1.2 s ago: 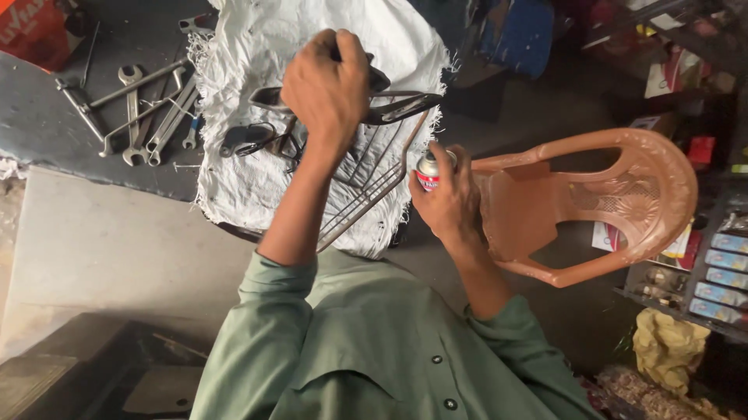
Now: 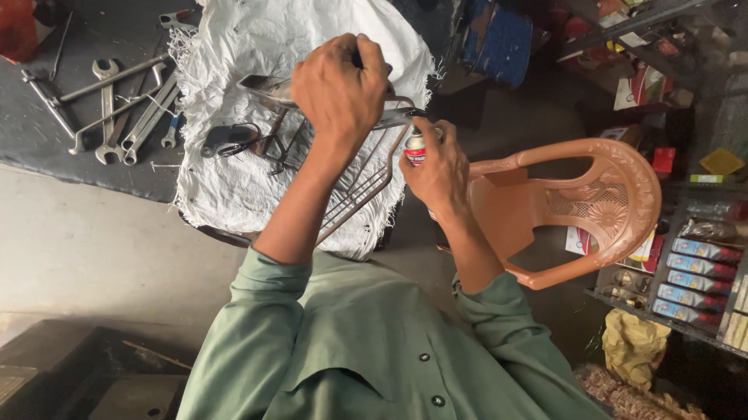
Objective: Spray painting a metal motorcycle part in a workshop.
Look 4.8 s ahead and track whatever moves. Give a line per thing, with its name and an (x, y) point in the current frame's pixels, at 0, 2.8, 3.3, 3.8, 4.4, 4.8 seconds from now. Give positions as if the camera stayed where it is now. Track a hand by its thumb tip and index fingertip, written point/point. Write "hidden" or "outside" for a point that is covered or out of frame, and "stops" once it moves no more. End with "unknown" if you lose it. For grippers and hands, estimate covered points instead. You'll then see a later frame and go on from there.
black curved metal motorcycle bracket: (392, 114) hidden (331, 38) (288, 70) (299, 76) (303, 87)
spray paint can: (417, 148) (447, 177) (475, 190) (452, 166) (442, 171) (435, 176)
right hand: (405, 154)/(419, 118) (431, 178)/(449, 153) (458, 171)/(492, 142) (431, 165)/(456, 128) (423, 173)/(440, 137) (420, 179)/(433, 143)

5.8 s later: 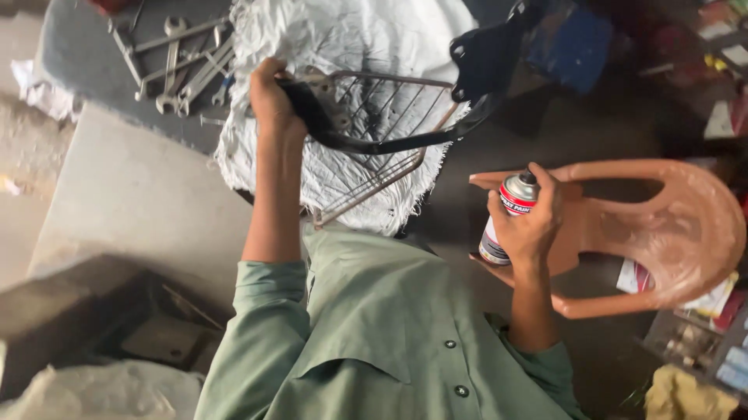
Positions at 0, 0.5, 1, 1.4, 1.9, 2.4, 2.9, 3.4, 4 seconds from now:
black curved metal motorcycle bracket: (403, 144) (485, 119) (531, 112) (545, 79) (523, 62) (522, 53) (523, 52) (526, 50) (515, 30)
spray paint can: (510, 212) (596, 189) (628, 158) (595, 120) (561, 107) (585, 70) (573, 69) (570, 76) (674, 81)
left hand: (278, 58)/(280, 67) (369, 82)/(388, 80) (402, 145)/(409, 135) (410, 116)/(433, 119) (412, 121)/(432, 116) (412, 128)/(431, 127) (415, 125)/(432, 132) (416, 121)/(431, 126) (457, 96)/(449, 116)
right hand: (493, 194)/(531, 167) (572, 189)/(596, 152) (603, 165)/(621, 123) (576, 130)/(586, 89) (547, 118)/(546, 79) (567, 81)/(568, 43) (560, 82)/(558, 44) (558, 89)/(554, 52) (640, 76)/(646, 31)

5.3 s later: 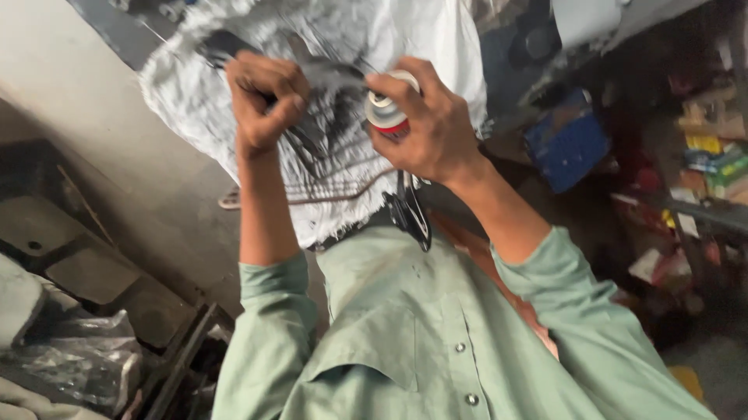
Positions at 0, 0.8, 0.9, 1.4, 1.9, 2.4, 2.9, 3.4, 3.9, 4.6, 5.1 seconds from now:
black curved metal motorcycle bracket: (345, 72) (367, 91) (368, 87) (359, 87) (360, 134) (381, 139) (391, 89) (362, 114) (374, 84) (373, 117) (322, 121)
spray paint can: (392, 107) (529, 183) (529, 190) (499, 213) (502, 216) (452, 209) (365, 164) (409, 180) (384, 179) (457, 184) (481, 73)
left hand: (296, 100)/(284, 110) (266, 99)/(254, 119) (251, 102)/(246, 122) (252, 100)/(245, 120) (207, 100)/(215, 104) (242, 131)/(261, 110) (256, 126)/(267, 122) (255, 125)/(263, 127) (287, 121)/(285, 151) (303, 118)/(291, 143) (249, 166)/(248, 196)
right hand: (376, 122)/(376, 74) (509, 168)/(542, 136) (508, 179)/(541, 145) (474, 214)/(494, 185) (479, 205)/(513, 174) (431, 219)/(444, 186) (352, 177)/(339, 142) (384, 184)/(384, 143) (373, 201)/(345, 149) (433, 216)/(442, 148) (463, 91)/(496, 32)

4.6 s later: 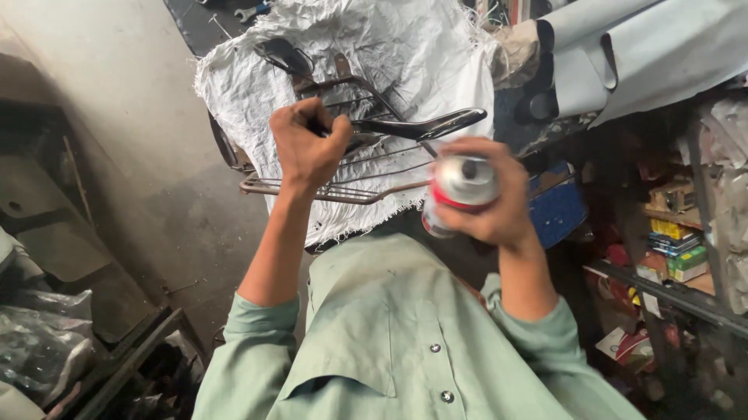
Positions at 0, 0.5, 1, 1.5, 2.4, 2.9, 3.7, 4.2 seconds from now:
black curved metal motorcycle bracket: (397, 128) (353, 126) (342, 104) (339, 98) (340, 108) (350, 113) (328, 98) (321, 107)
spray paint can: (460, 189) (479, 126) (465, 109) stops
thin metal rod: hidden hidden hidden outside (303, 30) (380, 169) (328, 144) (348, 118)
left hand: (340, 118)/(325, 137) (281, 151)/(273, 177) (272, 171)/(275, 194) (318, 196)/(323, 220) (296, 178)/(301, 202) (297, 177)/(300, 206) (321, 161)/(316, 176) (333, 141)/(324, 144)
right hand: (440, 207)/(455, 149) (465, 136)/(496, 93) (478, 82)/(489, 26) outside (490, 95)/(465, 96) (374, 167)/(367, 163) (379, 120)/(377, 140) (377, 104)/(390, 116)

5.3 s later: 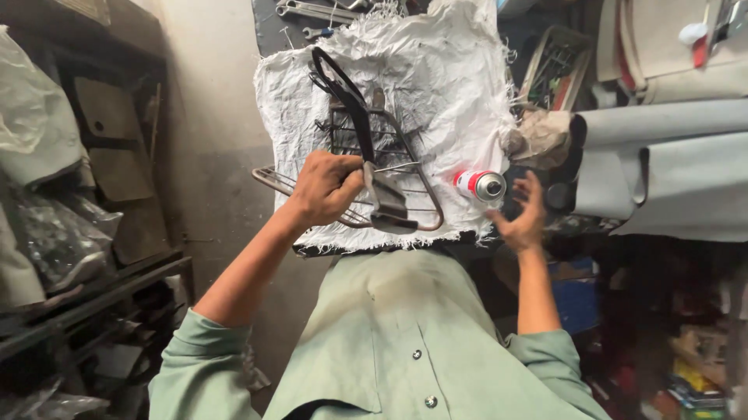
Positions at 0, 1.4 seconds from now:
black curved metal motorcycle bracket: (365, 140) (419, 130)
spray paint can: (480, 184) (499, 225)
thin metal rod: (395, 168) (415, 164)
left hand: (361, 172)/(352, 182) (382, 162)/(364, 165)
right hand: (489, 204)/(528, 170) (473, 244)/(508, 199)

